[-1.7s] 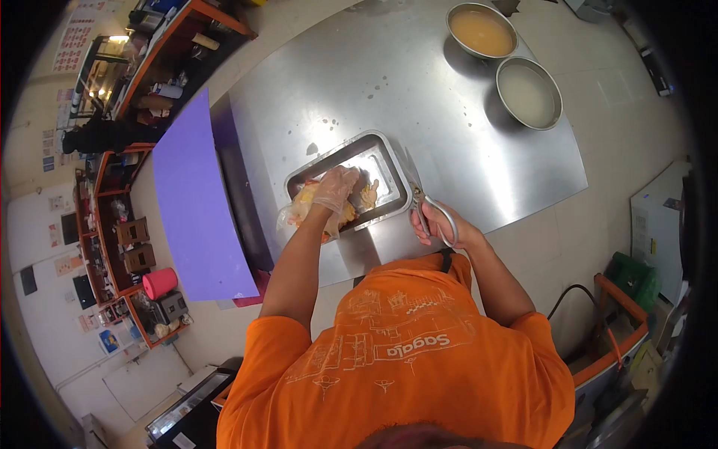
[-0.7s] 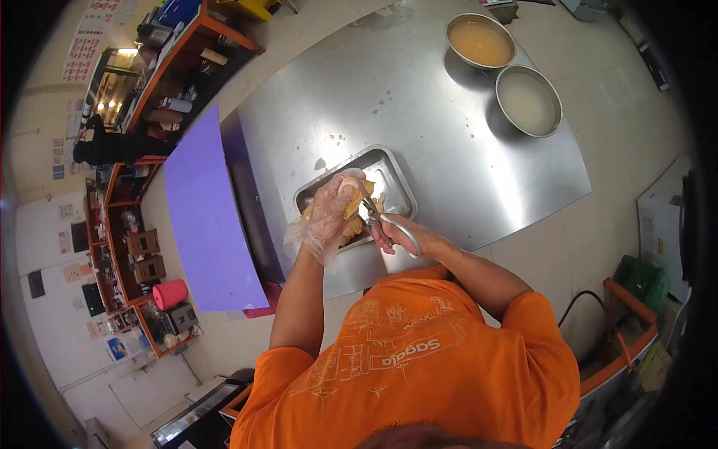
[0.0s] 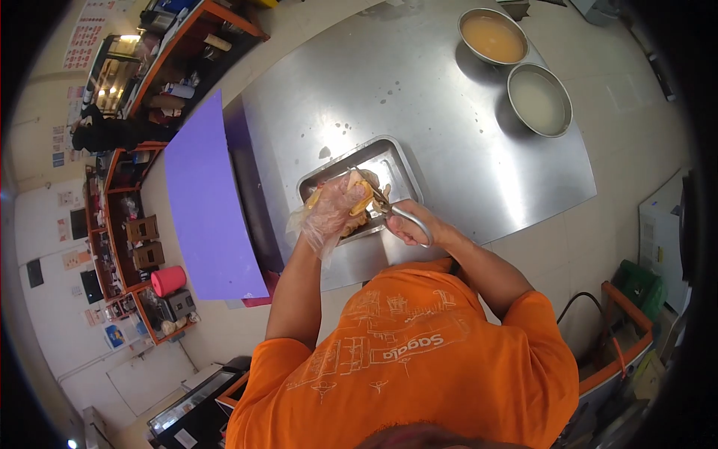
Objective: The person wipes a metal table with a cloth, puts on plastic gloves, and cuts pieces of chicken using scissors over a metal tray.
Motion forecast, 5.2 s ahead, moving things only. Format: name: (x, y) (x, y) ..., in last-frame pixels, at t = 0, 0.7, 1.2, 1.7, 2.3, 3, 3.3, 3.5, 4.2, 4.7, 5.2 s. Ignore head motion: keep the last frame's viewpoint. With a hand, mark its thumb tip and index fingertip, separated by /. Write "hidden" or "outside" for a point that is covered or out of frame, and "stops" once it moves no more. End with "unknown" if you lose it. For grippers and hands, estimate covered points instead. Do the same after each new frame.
metal kitchen scissors: (389, 209) (389, 204) (419, 187) (442, 192) (437, 198) (443, 197) (440, 194) (448, 194) (431, 194) (445, 188) (437, 191)
plastic bag of raw chicken: (317, 216) (317, 216) (317, 216) (317, 216) (317, 216) (317, 216) (317, 216) (317, 216) (326, 217) (327, 222) (312, 230)
small raw chicken piece: (360, 192) (367, 201) (379, 191) (381, 161) stops
left hand: (366, 187)/(374, 185) (377, 203)/(376, 206) (383, 195)/(380, 189) (363, 172)/(364, 168) (385, 195)/(377, 196) (388, 186)/(384, 179) (393, 198)/(394, 185) (335, 198)/(333, 194) (336, 230)/(331, 209) (300, 231)/(303, 224) (263, 220)/(273, 238)
right hand: (389, 219)/(403, 232) (393, 208)/(406, 232) (425, 184)/(421, 215) (446, 191)/(444, 220) (434, 201)/(441, 223) (441, 201)/(445, 224) (440, 200)/(443, 223) (447, 198)/(448, 220) (433, 199)/(435, 222) (449, 193)/(443, 216) (440, 198)/(438, 221)

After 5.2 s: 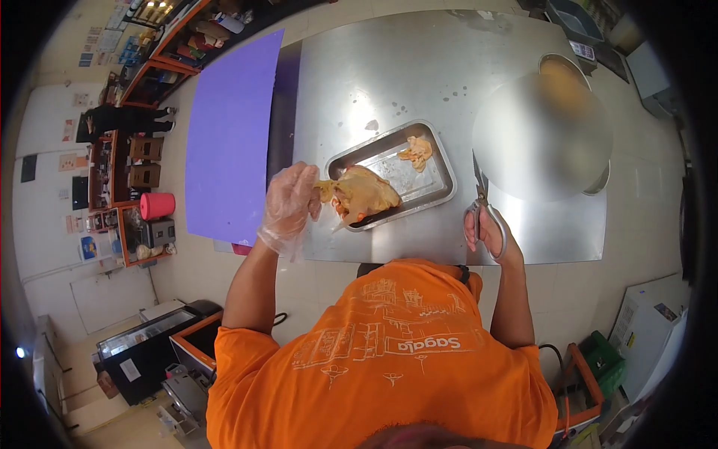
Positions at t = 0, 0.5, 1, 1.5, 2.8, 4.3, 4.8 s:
metal kitchen scissors: (482, 200) (452, 209) (465, 209) (437, 213) (380, 201) (386, 195) (385, 199)
long raw chicken piece with skin: (325, 191) (346, 185) (312, 166) (308, 157) (351, 177) (366, 158) (364, 159)
left hand: (312, 167)/(314, 189) (351, 182)/(346, 176) (309, 160)/(315, 163) (302, 145)/(299, 138) (351, 176)/(367, 171) (370, 150)/(361, 149) (369, 154)/(358, 133)
right hand: (485, 208)/(472, 228) (450, 220)/(454, 236) (462, 221)/(463, 238) (436, 226)/(440, 240) (378, 207)/(385, 228) (391, 198)/(381, 222) (389, 206)/(390, 232)

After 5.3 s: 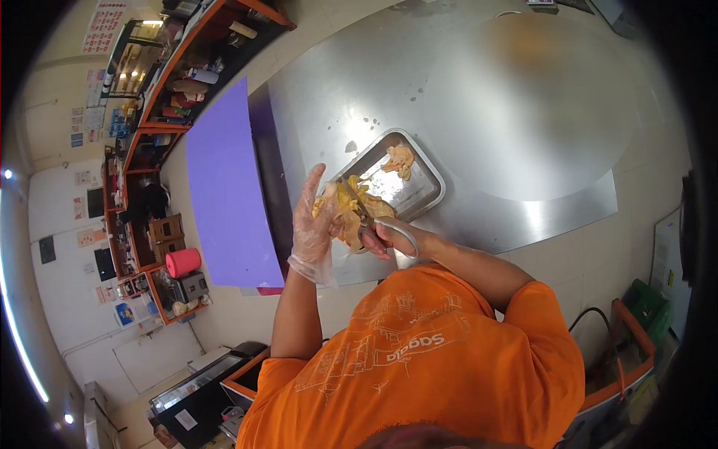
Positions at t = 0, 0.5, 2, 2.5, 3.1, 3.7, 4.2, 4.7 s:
metal kitchen scissors: (368, 220) (367, 230) (427, 179) (450, 176) (381, 227) (346, 220) (350, 218) (372, 238)
long raw chicken piece with skin: (334, 198) (321, 201) (354, 201) (386, 189) (327, 176) (318, 207) (333, 213) (314, 204)
left hand: (337, 196)/(325, 171) (330, 196)/(320, 166) (353, 204)/(354, 188) (386, 193)/(380, 187) (326, 165)/(325, 177) (319, 198)/(321, 200) (340, 214)/(343, 224) (307, 196)/(310, 200)
right hand: (382, 226)/(379, 248) (374, 232)/(376, 255) (435, 179)/(432, 212) (454, 180)/(449, 213) (384, 231)/(395, 255) (354, 222)/(360, 248) (354, 226)/(371, 246) (372, 238)/(385, 261)

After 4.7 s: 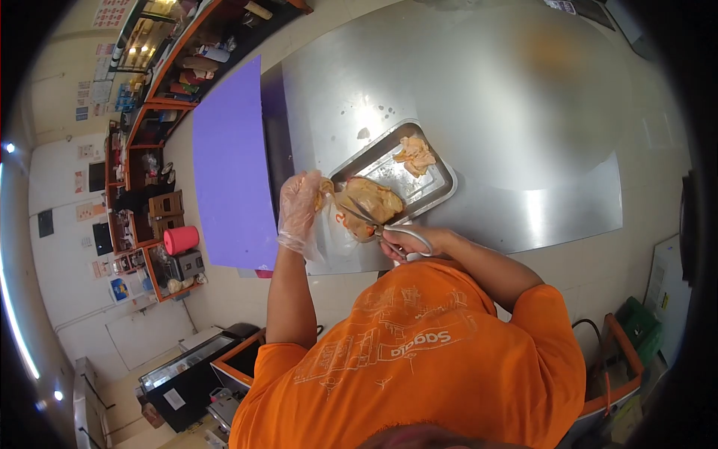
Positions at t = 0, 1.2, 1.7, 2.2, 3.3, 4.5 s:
metal kitchen scissors: (380, 228) (366, 220) (363, 217) (385, 218) (427, 191) (406, 209)
long raw chicken piece with skin: (324, 189) (336, 210) (338, 212) (341, 192) (365, 177) (378, 164)
left hand: (318, 179)/(321, 184) (340, 202)/(346, 194) (349, 210)/(350, 212) (338, 181)/(337, 198) (378, 178)/(379, 174) (381, 158)/(378, 160)
right hand: (381, 228)/(392, 252) (363, 223)/(379, 244) (365, 223)/(382, 241) (387, 216)/(397, 243) (432, 190)/(430, 222) (406, 213)/(408, 238)

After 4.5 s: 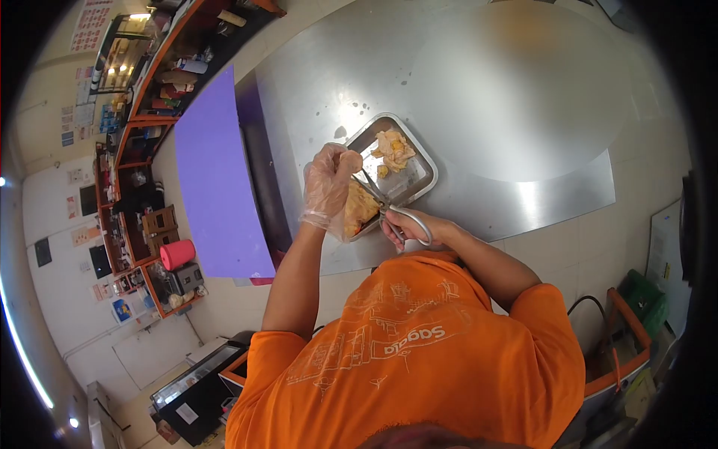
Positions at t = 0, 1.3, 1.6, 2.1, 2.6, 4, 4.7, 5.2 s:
metal kitchen scissors: (386, 205) (383, 197) (384, 203) (381, 201) (383, 203) (444, 158) (430, 168) (456, 167)
plastic bag of raw chicken: (355, 208) (355, 208) (355, 208) (355, 208) (355, 208) (355, 208) (339, 207) (339, 210)
long raw chicken piece with skin: (351, 163) (351, 173) (344, 179) (357, 190) (358, 195) (386, 156) stops
left hand: (354, 157)/(352, 159) (351, 182)/(361, 186) (338, 177)/(342, 158) (353, 186)/(360, 181) (354, 201)/(356, 184) (324, 176)/(317, 179) (354, 214)/(352, 207) (325, 229)/(323, 223)
right hand: (386, 209)/(391, 234) (380, 206)/(398, 215) (385, 214)/(403, 227) (385, 213)/(389, 224) (384, 217)/(401, 224) (450, 158)/(448, 191) (438, 170)/(438, 201) (461, 169)/(458, 201)

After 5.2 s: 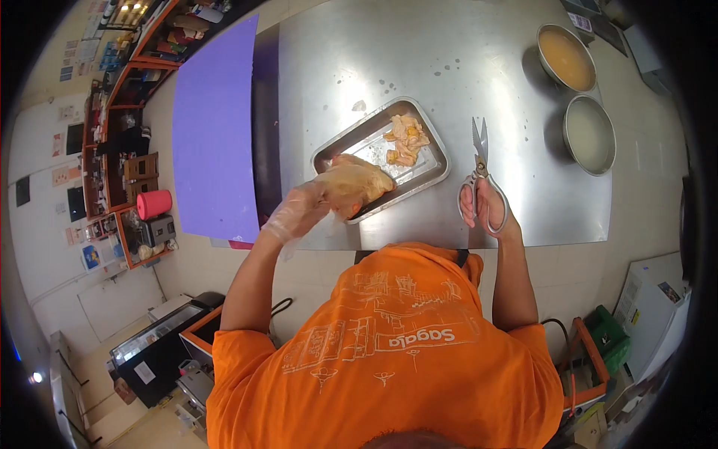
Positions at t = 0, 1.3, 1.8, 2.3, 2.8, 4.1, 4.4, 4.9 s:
metal kitchen scissors: (481, 171) (462, 178) (455, 183) (344, 200) (338, 206) (340, 197) (338, 197) (348, 192)
fatty raw chicken piece: hidden (365, 157) (331, 148) (321, 174) (311, 196) (308, 179) (316, 189) (318, 181)
left hand: (330, 203)/(329, 196) (357, 170)/(351, 160) (342, 147)/(341, 161) (312, 160)/(304, 140) (304, 188)/(320, 189) (315, 177)/(317, 161) (327, 190)/(330, 186) (329, 192)/(333, 189)
right hand: (487, 174)/(474, 204) (462, 185)/(461, 212) (453, 191)/(453, 214) (350, 202)/(350, 230) (336, 217)/(352, 232) (340, 206)/(356, 223) (340, 206)/(355, 222) (347, 199)/(351, 218)

